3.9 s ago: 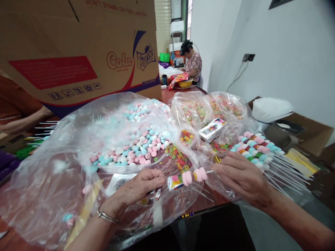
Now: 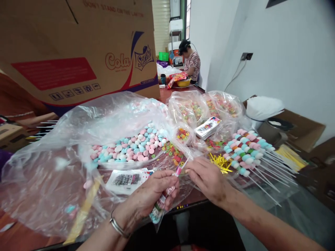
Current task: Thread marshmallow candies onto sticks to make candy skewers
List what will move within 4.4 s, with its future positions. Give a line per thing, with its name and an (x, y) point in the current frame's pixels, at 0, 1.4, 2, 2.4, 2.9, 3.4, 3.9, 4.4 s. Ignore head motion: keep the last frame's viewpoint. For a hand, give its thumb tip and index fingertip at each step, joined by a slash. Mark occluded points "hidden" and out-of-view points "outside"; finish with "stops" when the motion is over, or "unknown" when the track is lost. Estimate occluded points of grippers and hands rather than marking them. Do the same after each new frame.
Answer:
marshmallow skewer with pink base candies: (165, 195) (166, 178) (170, 178) (172, 178) (175, 178) (167, 191) (165, 194) (169, 157)
clear printed candy sleeve: (164, 197) (166, 181) (170, 181) (172, 180) (174, 181) (165, 192) (163, 196) (169, 158)
gold twist tie: hidden hidden (181, 160) (179, 160) (181, 161) (178, 175) (176, 175) (174, 147)
left hand: (181, 179)/(177, 192) (175, 162)/(172, 170) (178, 161)/(176, 167) (177, 160)/(175, 166) (180, 159)/(179, 166) (179, 191)/(184, 192) (181, 190)/(184, 191) (177, 165)/(178, 170)
right hand: (187, 171)/(183, 174) (220, 153)/(219, 158) (180, 160)/(178, 167) (181, 163)/(180, 171) (185, 164)/(183, 167) (182, 187)/(183, 186) (182, 183)/(182, 184) (177, 146)/(177, 154)

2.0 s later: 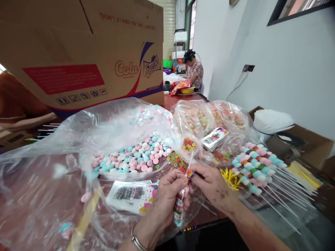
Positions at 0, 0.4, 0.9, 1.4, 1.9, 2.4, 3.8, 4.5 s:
marshmallow skewer with pink base candies: (181, 197) (182, 196) (185, 197) (176, 212) (175, 216) (179, 172) hidden hidden
clear printed candy sleeve: (181, 200) (182, 199) (184, 199) (174, 213) (173, 218) (178, 173) hidden hidden
clear printed candy sleeve: hidden hidden hidden hidden hidden (134, 200) (134, 200) (141, 197)
gold twist tie: (191, 175) (188, 175) (191, 176) (188, 193) (185, 192) (184, 161) hidden hidden
left hand: (189, 177)/(187, 184) (187, 175)/(184, 182) (191, 174)/(188, 182) (190, 212)/(196, 213) (192, 211)/(195, 212) (188, 182)/(188, 187) unknown
right hand: (190, 176)/(187, 183) (191, 178)/(190, 187) (196, 180)/(192, 183) (194, 208)/(194, 207) (193, 203)/(193, 203) (187, 161)/(186, 168) (176, 203)/(171, 211) (170, 197)/(167, 186)

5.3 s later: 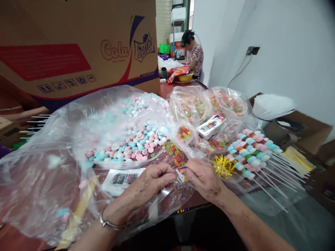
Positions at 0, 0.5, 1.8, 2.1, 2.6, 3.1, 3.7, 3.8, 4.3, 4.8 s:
marshmallow skewer with white base candy: hidden hidden (199, 167) (194, 175) (185, 172) (178, 176) (177, 176) (176, 177) (180, 185) (184, 200)
clear printed candy sleeve: (171, 183) (182, 176) (160, 177) (163, 183) (158, 181) (157, 188) (160, 192) (161, 194) (168, 208) (174, 224)
left hand: (177, 177)/(172, 182) (177, 173)/(177, 181) (168, 168)/(166, 179) (173, 174)/(169, 184) (172, 172)/(165, 180) (174, 183)/(171, 187) (181, 184)/(180, 178) (182, 185)/(181, 180) (194, 188)/(192, 174) (189, 215)/(188, 204)
right hand: (184, 169)/(193, 180) (215, 160)/(212, 160) (241, 174)/(228, 169) (235, 171)/(223, 170) (222, 166)/(214, 167) (213, 164)/(208, 167) (208, 159)/(209, 167) (205, 161)/(205, 167) (201, 161)/(202, 168) (206, 166)/(203, 174)

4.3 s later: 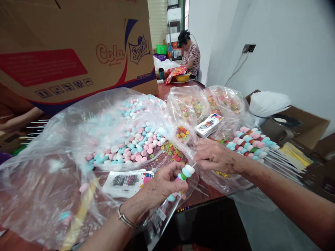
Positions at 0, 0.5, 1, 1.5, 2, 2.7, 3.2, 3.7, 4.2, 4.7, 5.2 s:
marshmallow skewer with white base candy: (177, 185) (182, 200) (181, 199) (184, 203) (177, 196) (181, 203) (185, 207) (182, 209) (176, 204) (173, 190) (170, 186)
clear printed candy sleeve: (165, 208) (170, 225) (164, 227) (164, 228) (163, 217) (171, 222) (179, 227) (172, 231) (165, 224) (159, 208) (158, 201)
left hand: (191, 188)/(190, 173) (186, 214)/(186, 203) (183, 242)/(184, 216) (190, 238)/(185, 222) (191, 216)/(183, 209) (201, 216)/(194, 200) (207, 197)/(196, 182) (200, 240)/(193, 212) (187, 247)/(176, 224) (193, 203)/(188, 190) (179, 211)/(182, 190)
right hand: (198, 160)/(199, 167) (203, 166)/(200, 173) (202, 164)/(199, 173) (204, 166)/(203, 174) (204, 169)/(211, 176) (200, 173)/(207, 181) (202, 175)/(203, 184) (202, 171)/(204, 180) (198, 169)/(201, 176) (196, 165)/(199, 173) (199, 159)/(203, 166)

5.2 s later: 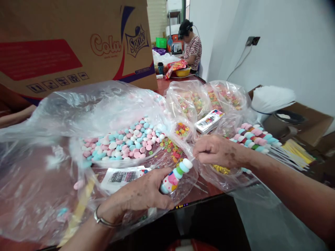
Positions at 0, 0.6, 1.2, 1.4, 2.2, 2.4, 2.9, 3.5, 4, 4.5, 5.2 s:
marshmallow skewer with white base candy: (169, 184) (167, 193) (166, 200) (167, 195) (169, 195) (170, 192) (167, 198) (167, 202) (168, 197) (166, 201) (169, 206)
clear printed candy sleeve: (155, 199) (158, 202) (162, 208) (162, 205) (164, 204) (164, 200) (164, 206) (163, 208) (164, 203) (163, 208) (168, 209)
left hand: (177, 210)/(180, 188) (186, 211)/(186, 191) (193, 202)/(191, 184) (191, 200)/(185, 178) (188, 203)/(186, 190) (186, 192)/(180, 182) (185, 209)/(187, 192) (187, 205)/(185, 194) (187, 197)/(180, 190) (187, 205)/(188, 193) (178, 168)/(181, 177)
right hand: (199, 157)/(202, 163) (191, 168)/(197, 176) (185, 177)/(190, 181) (187, 169)/(191, 175) (192, 171)/(198, 177) (193, 169)/(199, 174) (185, 169)/(192, 174) (184, 175)/(189, 180) (189, 176)/(194, 183) (182, 177)/(190, 180) (171, 170)/(168, 164)

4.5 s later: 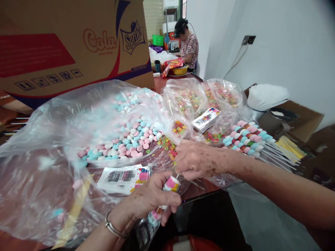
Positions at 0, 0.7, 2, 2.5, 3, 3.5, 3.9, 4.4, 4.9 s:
marshmallow skewer with white base candy: (163, 199) (166, 203) (160, 198) (161, 208) (175, 181) (171, 190) (170, 188) (167, 188) (167, 187)
clear printed candy sleeve: (160, 205) (165, 206) (159, 201) (159, 209) (175, 181) (170, 192) (170, 189) (167, 189) (167, 188)
left hand: (184, 202)/(185, 190) (174, 165)/(178, 175) (175, 179)/(174, 193) (185, 187)/(179, 205) (181, 180)/(183, 187) (182, 170)/(177, 181) (181, 168)/(178, 181) (178, 169)/(172, 179) (177, 169)/(171, 177)
right hand: (179, 174)/(187, 177) (168, 168)/(164, 162) (177, 170)/(177, 179) (184, 194)/(177, 187) (199, 167)/(195, 167) (215, 154)/(214, 158) (218, 152)/(212, 154) (216, 155)/(211, 157) (215, 147)/(214, 153)

